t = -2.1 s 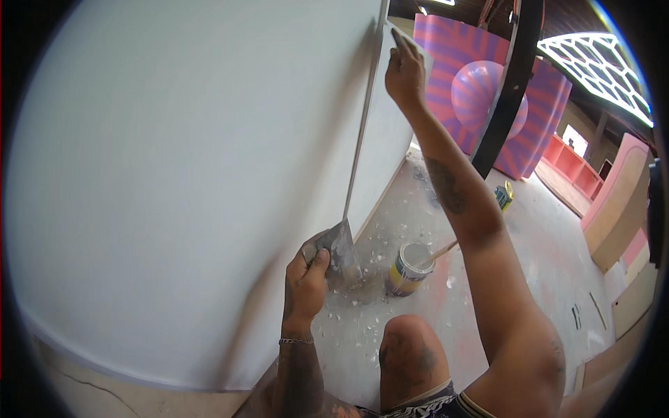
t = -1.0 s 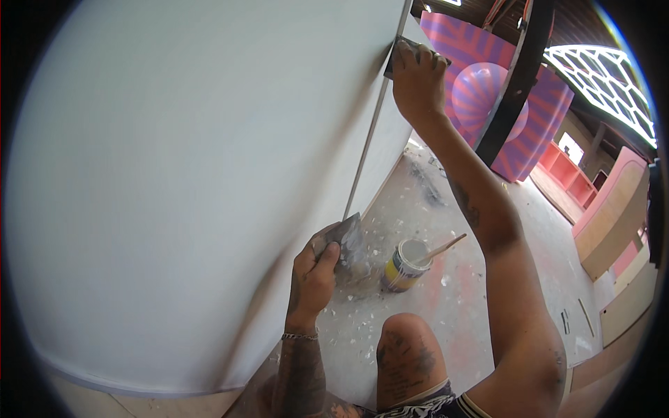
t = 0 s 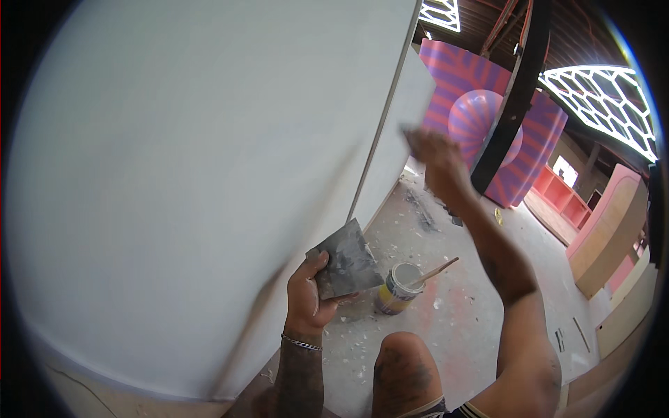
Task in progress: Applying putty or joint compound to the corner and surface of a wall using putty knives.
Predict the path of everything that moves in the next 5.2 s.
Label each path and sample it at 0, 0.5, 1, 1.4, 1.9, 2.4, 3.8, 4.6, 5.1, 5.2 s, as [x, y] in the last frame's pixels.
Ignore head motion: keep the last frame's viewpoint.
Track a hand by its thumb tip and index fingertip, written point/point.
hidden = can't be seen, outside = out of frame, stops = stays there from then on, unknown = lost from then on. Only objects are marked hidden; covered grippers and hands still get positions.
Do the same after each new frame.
wide steel putty scraper: [416, 140] [420, 62] [405, 109] [385, 202] [434, 83] [424, 21] [409, 59] [384, 208] [411, 64] [402, 98]
left hand: [322, 254]/[335, 244] [322, 253]/[334, 244] [315, 255]/[326, 245] [311, 258]/[324, 247] [324, 257]/[335, 249] [332, 256]/[343, 250] [335, 250]/[343, 246] [326, 254]/[336, 244] [336, 249]/[344, 242] [335, 249]/[343, 242]
right hand: [430, 157]/[412, 136] [410, 72]/[408, 52] [390, 123]/[393, 104] [404, 230]/[377, 194] [441, 105]/[429, 76] [418, 32]/[420, 15] [422, 78]/[416, 58] [404, 209]/[387, 204] [425, 81]/[413, 62] [417, 116]/[403, 95]

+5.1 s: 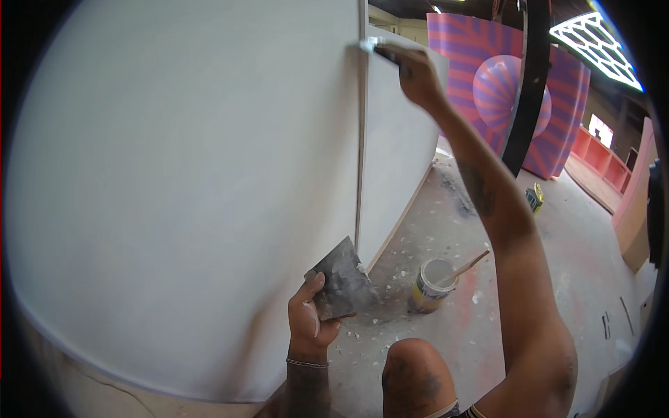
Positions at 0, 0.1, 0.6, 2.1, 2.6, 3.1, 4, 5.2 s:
wide steel putty scraper: [342, 280] [342, 280] [341, 264] outside [86, 308] [100, 277] [92, 333] [116, 333]
wide steel putty scraper: [380, 49] [382, 90] [395, 277] outside outside outside outside outside
left hand: [318, 273]/[331, 264] [318, 274]/[330, 264] [313, 264]/[324, 254] [154, 45]/outside [66, 326]/[105, 283] [81, 286]/[127, 249] [78, 341]/[111, 303] [92, 353]/[125, 321]
right hand: [404, 64]/[382, 47] [406, 106]/[381, 87] [407, 285]/[398, 272] outside outside outside outside outside

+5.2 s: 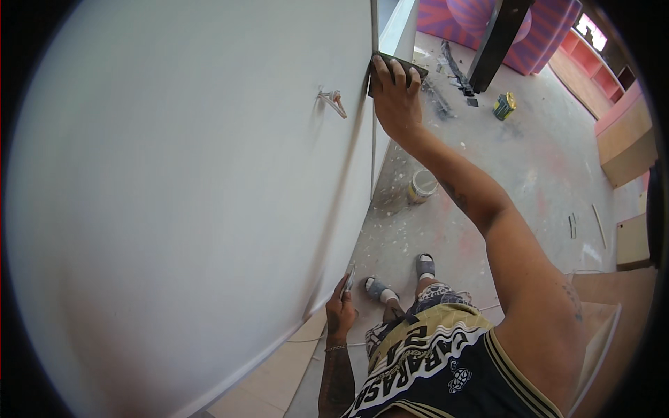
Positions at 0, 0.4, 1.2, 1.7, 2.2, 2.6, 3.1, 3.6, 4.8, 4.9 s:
wide steel putty scraper: [348, 280] [347, 280] [376, 207] [383, 231] [430, 257] [557, 276] [537, 249] [545, 223] [498, 252] [504, 280]
wide steel putty scraper: [396, 73] [393, 95] [447, 216] [436, 260] [495, 250] [554, 279] [578, 296] [553, 200] [520, 271] [525, 264]
left hand: [347, 289]/[345, 276] [346, 289]/[342, 276] [353, 215]/[362, 198] [365, 222]/[376, 215] [429, 253]/[431, 246] [548, 280]/[560, 270] [538, 243]/[537, 249] [542, 228]/[540, 216] [508, 263]/[507, 241] [506, 283]/[510, 264]
right hand: [379, 89]/[378, 72] [378, 111]/[376, 94] [453, 225]/[439, 214] [450, 292]/[434, 272] [495, 258]/[495, 244] [548, 271]/[544, 282] [575, 302]/[580, 297] [558, 212]/[549, 207] [527, 274]/[520, 264] [520, 273]/[512, 264]

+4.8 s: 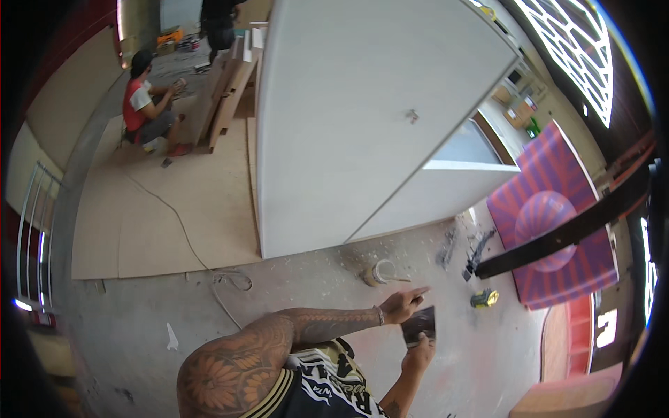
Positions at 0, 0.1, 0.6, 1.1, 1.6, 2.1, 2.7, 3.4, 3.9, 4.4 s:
wide steel putty scraper: [420, 292] [412, 308] [384, 295] [323, 278] [374, 321] [444, 341] [426, 277] [363, 284] [379, 269] [386, 269]
wide steel putty scraper: [420, 325] [428, 319] [403, 295] [388, 306] [413, 331] [410, 357] [426, 317] [389, 293] [424, 279] [411, 279]
wooden stir stick: [396, 279] [396, 279] [396, 279] [396, 279] [396, 279] [396, 279] [397, 280] [398, 281] [422, 265] [414, 269]
left hand: [420, 304]/[430, 290] [411, 313]/[424, 299] [374, 312]/[390, 300] [326, 272]/[324, 278] [375, 311]/[372, 319] [443, 329]/[440, 333] [425, 266]/[424, 269] [362, 276]/[358, 277] [378, 264]/[373, 267] [386, 266]/[382, 267]
right hand: [423, 331]/[423, 321] [421, 322]/[420, 313] [391, 301]/[390, 304] [384, 316]/[389, 308] [415, 330]/[415, 327] [419, 340]/[413, 336] [432, 320]/[438, 317] [396, 282]/[398, 283] [425, 272]/[426, 270] [418, 271]/[418, 272]

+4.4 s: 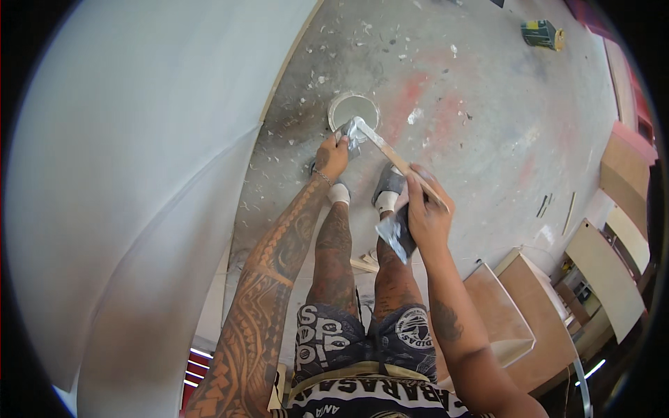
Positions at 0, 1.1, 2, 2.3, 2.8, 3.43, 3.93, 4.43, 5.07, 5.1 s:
wide steel putty scraper: [350, 136] outside outside outside outside outside outside outside stops
wide steel putty scraper: [398, 233] hidden outside outside hidden hidden hidden hidden hidden hidden
wooden stir stick: [400, 163] [377, 147] stops
left hand: [345, 137]/[341, 135] outside outside outside outside outside outside outside/[190, 417] stops

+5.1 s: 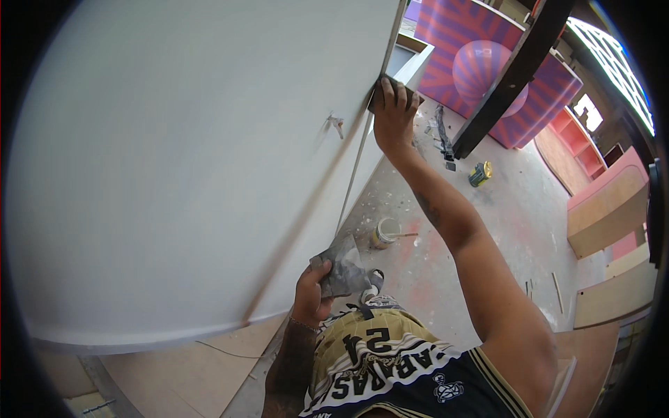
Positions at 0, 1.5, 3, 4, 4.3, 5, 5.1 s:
wide steel putty scraper: [340, 268] [336, 249] [338, 259] [338, 244] [334, 234] [339, 246] [339, 247]
wide steel putty scraper: [394, 96] [387, 41] [408, 49] [380, 185] [383, 226] [421, 21] [417, 31]
left hand: [326, 262]/[335, 254] [323, 242]/[329, 235] [326, 251]/[335, 244] [322, 241]/[331, 237] [321, 226]/[329, 222] [322, 241]/[331, 235] [322, 242]/[330, 235]
right hand: [382, 107]/[381, 84] [384, 63]/[388, 33] [393, 64]/[394, 40] [390, 205]/[371, 172] [403, 235]/[379, 228] [402, 31]/[403, 8] [398, 40]/[400, 17]

